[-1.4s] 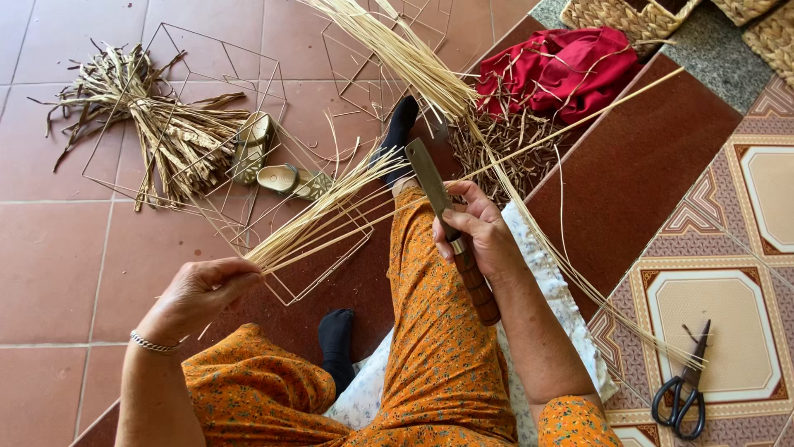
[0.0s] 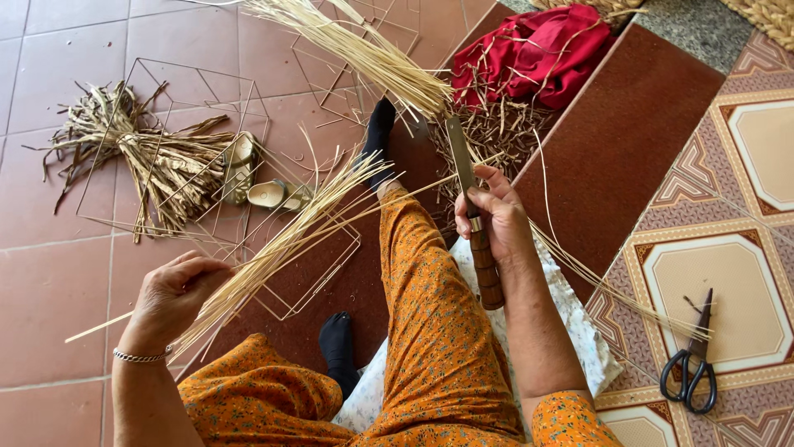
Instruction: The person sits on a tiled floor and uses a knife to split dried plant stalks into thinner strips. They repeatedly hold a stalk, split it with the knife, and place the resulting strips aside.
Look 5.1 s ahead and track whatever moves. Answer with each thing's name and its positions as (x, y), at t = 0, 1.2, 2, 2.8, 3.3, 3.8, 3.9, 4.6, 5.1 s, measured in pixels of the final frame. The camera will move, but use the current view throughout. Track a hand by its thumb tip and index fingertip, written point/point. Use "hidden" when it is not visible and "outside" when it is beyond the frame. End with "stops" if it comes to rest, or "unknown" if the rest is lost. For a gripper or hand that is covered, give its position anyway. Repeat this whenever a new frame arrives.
knife with wooden handle: (475, 219) (387, 285) (407, 289) (391, 266) (419, 212) (376, 300) (375, 306) (393, 274) (406, 269)
thin pale plant strip: (285, 248) (578, 258) hidden hidden hidden hidden hidden hidden hidden
thin pale plant strip: hidden hidden (306, 234) (363, 180) (411, 162) (402, 155) (422, 140) (422, 156) (384, 208)
left hand: (226, 279)/(229, 269) (551, 238)/(580, 228) (294, 264)/(292, 263) (320, 228)/(319, 229) (322, 269)/(324, 265) (333, 283)/(339, 281) (333, 285)/(338, 284) (315, 312)/(318, 305) (278, 256)/(284, 262)
right hand: (473, 193)/(468, 172) (385, 276)/(378, 256) (392, 264)/(385, 246) (380, 249)/(364, 220) (406, 193)/(400, 168) (356, 284)/(343, 265) (354, 287)/(343, 271) (376, 255)/(366, 239) (389, 249)/(382, 232)

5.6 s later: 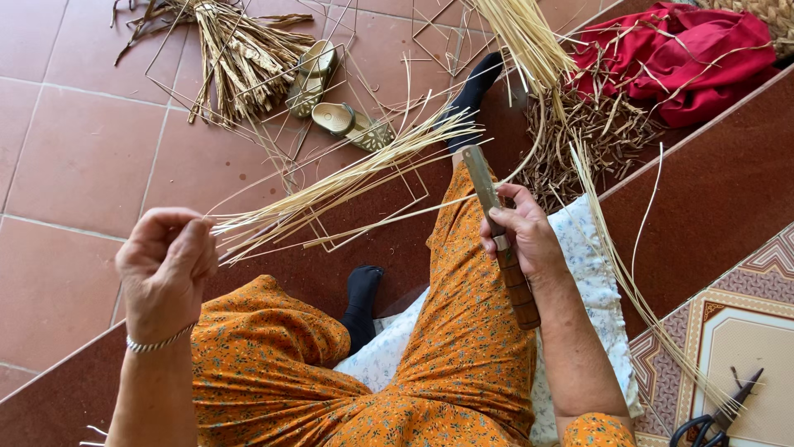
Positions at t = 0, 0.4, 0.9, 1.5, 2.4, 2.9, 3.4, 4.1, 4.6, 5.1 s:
knife with wooden handle: (501, 240) (540, 227) (508, 231) (492, 230) (502, 250) (464, 319) (463, 288) (450, 291) (454, 292) (461, 288)
thin pale plant strip: (502, 184) (587, 161) (550, 166) (372, 217) (74, 194) (166, 182) (211, 200) (245, 226) (279, 219) (272, 232)
left hand: (200, 224)/(201, 225) (72, 244)/(50, 239) (310, 271)/(290, 208) (222, 243)/(245, 235) (47, 216)/(45, 216) (323, 179)/(321, 150) (376, 220)/(363, 221) (402, 245)/(394, 237) (392, 236)/(399, 227) (398, 243)/(402, 231)
right hand: (494, 208)/(495, 190) (540, 194)/(542, 180) (503, 202)/(495, 180) (491, 197)/(483, 174) (503, 213)/(504, 190) (464, 276)/(438, 297) (475, 258)/(450, 218) (471, 249)/(417, 232) (474, 242)/(415, 230) (480, 251)/(433, 225)

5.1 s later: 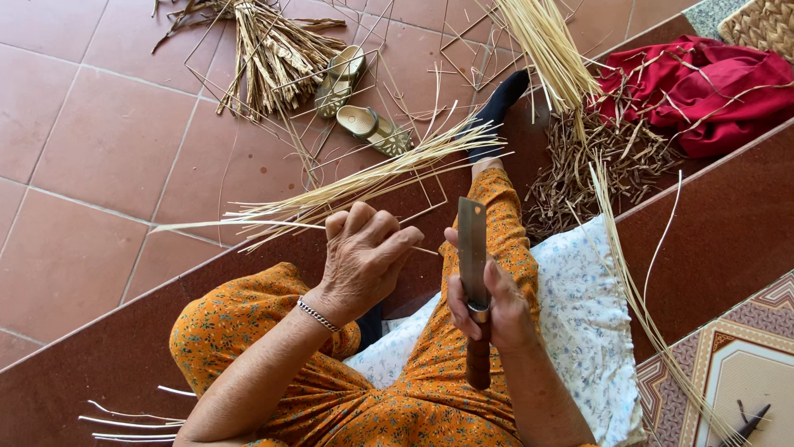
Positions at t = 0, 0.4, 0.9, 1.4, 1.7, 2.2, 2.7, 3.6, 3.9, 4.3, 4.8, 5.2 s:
knife with wooden handle: (475, 297) (467, 304) (458, 309) (458, 312) (457, 314) (452, 314) (450, 306) (447, 295) (475, 284) (471, 288) (448, 292) (448, 295)
thin pale plant strip: (295, 225) (312, 225) (312, 230) (311, 229) (314, 230) (322, 231) (330, 239) (370, 265) (350, 252) (403, 252) (467, 267) (466, 263)
left hand: (417, 247)/(423, 236) (419, 251)/(424, 230) (413, 261)/(414, 253) (410, 271)/(409, 263) (411, 278)/(409, 267) (416, 288)/(414, 277) (416, 303)/(406, 271) (399, 291)/(403, 243) (377, 261)/(375, 253) (396, 266)/(391, 238) (399, 260)/(398, 254) (406, 259)/(402, 251)
right hand: (499, 262)/(451, 232) (491, 274)/(439, 239) (480, 285)/(427, 250) (478, 294)/(427, 263) (478, 297)/(425, 267) (476, 308)/(435, 272) (477, 299)/(434, 261) (475, 281)/(422, 254) (508, 273)/(440, 242) (497, 271)/(446, 244) (479, 271)/(422, 242) (478, 270)/(413, 243)

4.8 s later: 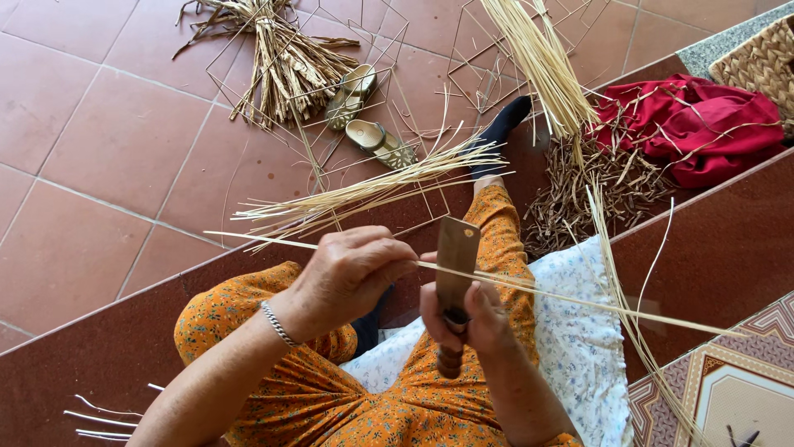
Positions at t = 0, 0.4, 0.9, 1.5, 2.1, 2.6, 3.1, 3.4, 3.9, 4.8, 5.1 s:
knife with wooden handle: (454, 299) (454, 302) (455, 300) (452, 297) (444, 291) (458, 290) (462, 272) (449, 260) (417, 270) (414, 305) (391, 285)
thin pale plant strip: (474, 276) (473, 271) (473, 280) (483, 285) (517, 268) (531, 259) (614, 201) (636, 178) (449, 51) (565, 217) (612, 280)
left hand: (410, 265)/(409, 259) (416, 264)/(413, 256) (406, 283)/(409, 249) (407, 276)/(411, 250) (419, 261)/(421, 252) (412, 256)/(413, 249) (455, 232)/(447, 184) (451, 199)/(453, 194) (429, 96)/(426, 105) (535, 207)/(553, 205) (597, 280)/(610, 279)
right hand: (485, 280)/(430, 250) (484, 278)/(422, 251) (478, 284)/(437, 250) (476, 283)/(432, 254) (469, 275)/(423, 247) (485, 263)/(429, 241) (469, 221)/(433, 228) (442, 204)/(422, 228) (402, 224)/(384, 229) (417, 264)/(398, 266) (394, 255)/(378, 260)

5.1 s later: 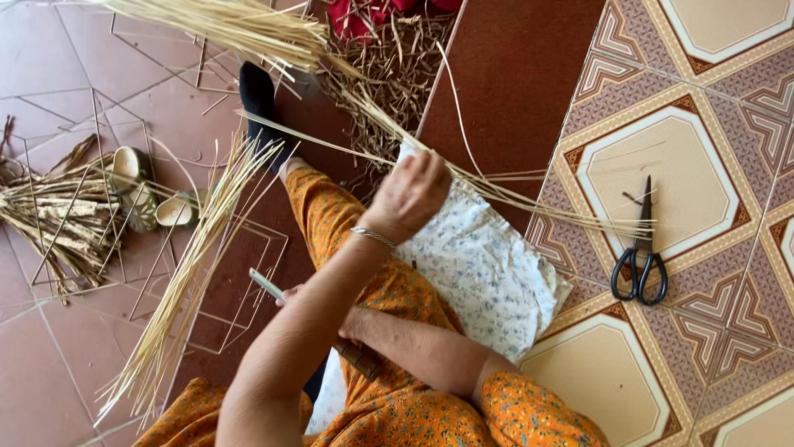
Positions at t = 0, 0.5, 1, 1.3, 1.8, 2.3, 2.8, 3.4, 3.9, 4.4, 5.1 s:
knife with wooden handle: (310, 320) (312, 322) (319, 317) (327, 312) (329, 313) (326, 314) (240, 325) (235, 320) (241, 312) (265, 274) (272, 274)
thin pale plant strip: (440, 171) (516, 219) hidden hidden hidden hidden hidden hidden hidden hidden hidden
thin pale plant strip: hidden hidden hidden hidden hidden (194, 280) (176, 260) (197, 255) (214, 240) (211, 257) (153, 338)
left hand: (430, 183)/(438, 172) (495, 214)/(508, 201) (262, 219)/(269, 211) (159, 278)/(158, 273) (195, 292)/(196, 291) (179, 286)/(180, 287) (164, 300)/(162, 293) (176, 338)/(183, 325) (176, 346)/(181, 336) (142, 372)/(152, 358) (155, 351)/(158, 343)
right hand: (287, 298)/(283, 311) (292, 290)/(283, 302) (303, 281)/(287, 292) (309, 283)/(292, 288) (300, 295)/(305, 296) (301, 289)/(297, 297) (209, 306)/(190, 274) (197, 300)/(181, 276) (206, 292)/(195, 275) (232, 249)/(225, 233) (237, 244)/(232, 235)

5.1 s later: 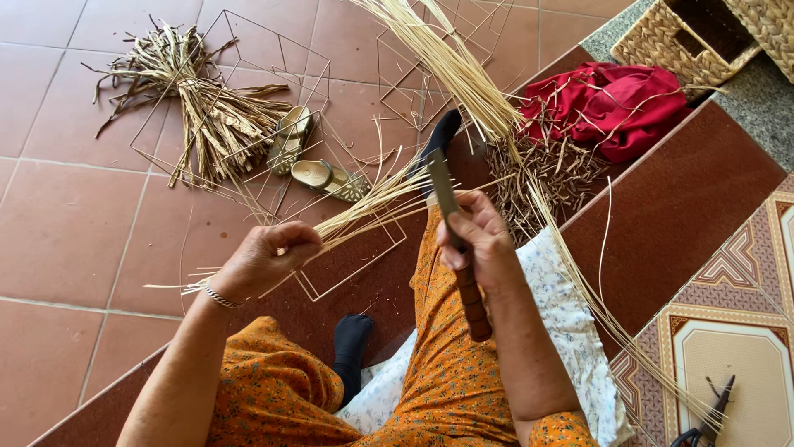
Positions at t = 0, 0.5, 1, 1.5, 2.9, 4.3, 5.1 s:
knife with wooden handle: (459, 248) (517, 234) (411, 268) (443, 251) (473, 248) (407, 300) (406, 287)
thin pale plant strip: (335, 241) (206, 238) (299, 201) (397, 202) (371, 226) (486, 229) (590, 314)
left hand: (317, 252)/(320, 248) (260, 199)/(253, 198) (311, 198)/(313, 199) (354, 213)/(348, 201) (329, 244)/(330, 236) (488, 235)/(503, 232) (563, 303)/(586, 302)
right hand: (452, 213)/(448, 204) (524, 195)/(517, 183) (406, 233)/(389, 204) (432, 219)/(426, 198) (467, 213)/(463, 203) (403, 260)/(402, 253) (409, 258)/(402, 251)

